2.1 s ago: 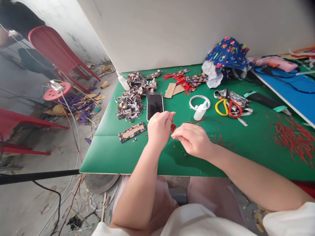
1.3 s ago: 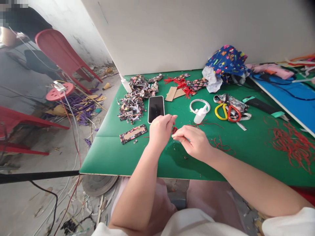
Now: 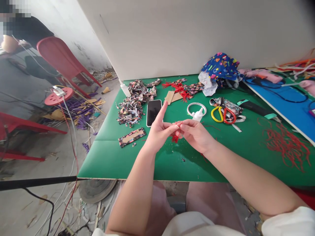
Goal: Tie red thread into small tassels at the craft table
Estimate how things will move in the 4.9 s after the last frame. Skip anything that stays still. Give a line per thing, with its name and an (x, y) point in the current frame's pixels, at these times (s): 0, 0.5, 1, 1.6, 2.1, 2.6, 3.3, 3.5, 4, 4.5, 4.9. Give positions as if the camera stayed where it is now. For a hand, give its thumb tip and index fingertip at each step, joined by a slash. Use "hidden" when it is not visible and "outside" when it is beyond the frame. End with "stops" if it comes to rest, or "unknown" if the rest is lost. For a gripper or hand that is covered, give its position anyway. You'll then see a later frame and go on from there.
red thread tassel: (175, 136) (176, 136) (178, 135) (179, 124) (169, 121) (170, 112) (167, 117) (169, 113) (175, 114) (169, 116) (173, 113)
left hand: (179, 125)/(166, 103) (184, 130)/(183, 118) (184, 129)/(184, 128) (172, 116)/(184, 114) (169, 116)/(174, 117) (172, 118)/(174, 117) (169, 118)/(172, 118) (172, 118)/(173, 115) (173, 117)/(175, 110) (172, 116)/(173, 114) (173, 117)/(177, 119)
right hand: (180, 126)/(179, 126) (183, 122)/(185, 118) (186, 117)/(190, 108) (180, 107)/(186, 97) (166, 103)/(169, 92) (168, 102)/(174, 94) (166, 105)/(171, 99) (167, 102)/(171, 94) (168, 100)/(172, 89) (165, 105)/(164, 93) (172, 95)/(174, 84)

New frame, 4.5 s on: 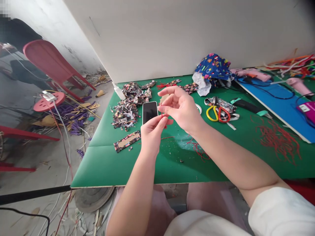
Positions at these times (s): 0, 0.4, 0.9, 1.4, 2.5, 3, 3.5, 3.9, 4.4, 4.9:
red thread tassel: (164, 118) (168, 114) (171, 114) (170, 113) (167, 119) (168, 120) (164, 122) (165, 126) stops
left hand: (167, 118)/(168, 115) (168, 119)/(173, 120) (171, 120)/(176, 127) (169, 122)/(171, 120) (168, 123)/(157, 102) (170, 124)/(171, 127) (162, 119)/(164, 112) (165, 121)/(167, 119) (167, 123)/(170, 121) (167, 122)/(170, 120)
right hand: (159, 108)/(158, 96) (166, 97)/(167, 86) (172, 92)/(173, 84) (173, 90)/(174, 89) (161, 107)/(163, 109) (165, 105)/(164, 105) (161, 110)/(160, 106) (160, 113)/(156, 103) (161, 113)/(159, 91) (160, 109)/(160, 94)

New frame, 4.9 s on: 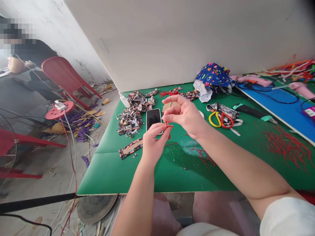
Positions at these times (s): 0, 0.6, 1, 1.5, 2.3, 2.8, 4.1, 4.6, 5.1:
red thread tassel: (169, 133) (168, 131) (169, 133) (171, 127) (171, 126) (176, 125) (168, 126) (163, 127) (164, 120)
left hand: (170, 129)/(173, 127) (170, 127)/(173, 126) (171, 128)/(175, 130) (172, 128)/(176, 132) (172, 129)/(175, 133) (162, 126)/(163, 117) (165, 128)/(167, 130) (165, 128)/(168, 129) (165, 127)/(168, 128)
right hand: (164, 117)/(164, 104) (165, 116)/(165, 110) (165, 113)/(167, 110) (169, 109)/(171, 109) (172, 115)/(171, 118) (172, 116)/(168, 120) (166, 114)/(163, 108) (166, 126)/(165, 129) (168, 112)/(168, 116)

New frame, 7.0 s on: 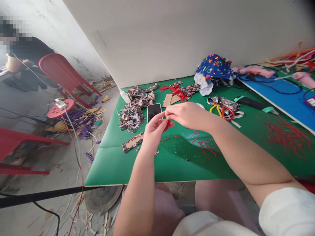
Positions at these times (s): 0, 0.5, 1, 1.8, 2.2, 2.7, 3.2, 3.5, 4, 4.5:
red thread tassel: (168, 124) (170, 123) (176, 142) (177, 156) (172, 159) (181, 159) (171, 159) (171, 158) (171, 157) (249, 182)
left hand: (167, 121)/(168, 112) (167, 125)/(169, 117) (179, 135)/(181, 131) (176, 158)/(176, 160) (167, 162)/(165, 162) (192, 177)/(181, 156) (170, 176)/(155, 160) (170, 175)/(158, 161) (168, 171)/(155, 158) (204, 168)/(194, 151)
right hand: (168, 117)/(169, 119) (173, 115)/(174, 117) (179, 131)/(180, 134) (185, 155)/(184, 156) (184, 156)/(183, 155) (184, 157)/(183, 154) (184, 156)/(183, 155) (184, 156)/(183, 155) (184, 156)/(184, 156) (262, 179)/(256, 176)

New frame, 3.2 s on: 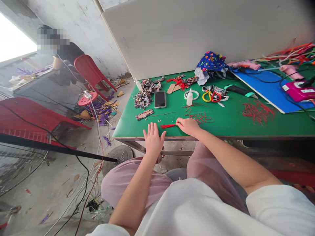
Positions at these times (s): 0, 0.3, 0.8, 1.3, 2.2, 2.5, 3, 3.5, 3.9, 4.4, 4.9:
red thread tassel: (168, 126) (168, 125) (168, 124) (215, 133) (209, 137) (211, 139) (209, 138) (208, 139) (208, 139) (209, 139) (206, 139)
left hand: (166, 133)/(157, 124) (166, 132)/(159, 126) (165, 130)/(157, 124) (189, 129)/(185, 121) (171, 130)/(175, 121) (169, 123)/(176, 113) (172, 122)/(172, 123) (179, 122)/(177, 117) (192, 139)/(187, 125) (192, 136)/(184, 122) (189, 124)/(180, 113)
right hand: (177, 124)/(178, 124) (177, 123)/(177, 124) (177, 123)/(178, 124) (222, 129)/(221, 130) (214, 135)/(213, 137) (216, 136)/(214, 138) (214, 136)/(213, 138) (214, 136)/(213, 138) (214, 136)/(212, 138) (213, 137)/(212, 138) (210, 136)/(210, 138)

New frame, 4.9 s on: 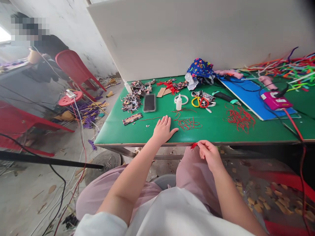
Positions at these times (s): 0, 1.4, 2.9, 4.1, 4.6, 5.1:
red thread tassel: (194, 146) hidden (154, 119) (157, 111) (158, 110) (153, 113)
left hand: (178, 130)/(170, 118) (162, 145)/(161, 122) (162, 119)/(160, 105) (156, 112)/(161, 114) (156, 111)/(159, 113) (151, 110)/(154, 111)
right hand: (198, 143)/(198, 145) (165, 140)/(165, 142) (156, 115)/(156, 117) (157, 110)/(158, 110) (159, 109)/(160, 109) (157, 110)/(158, 112)

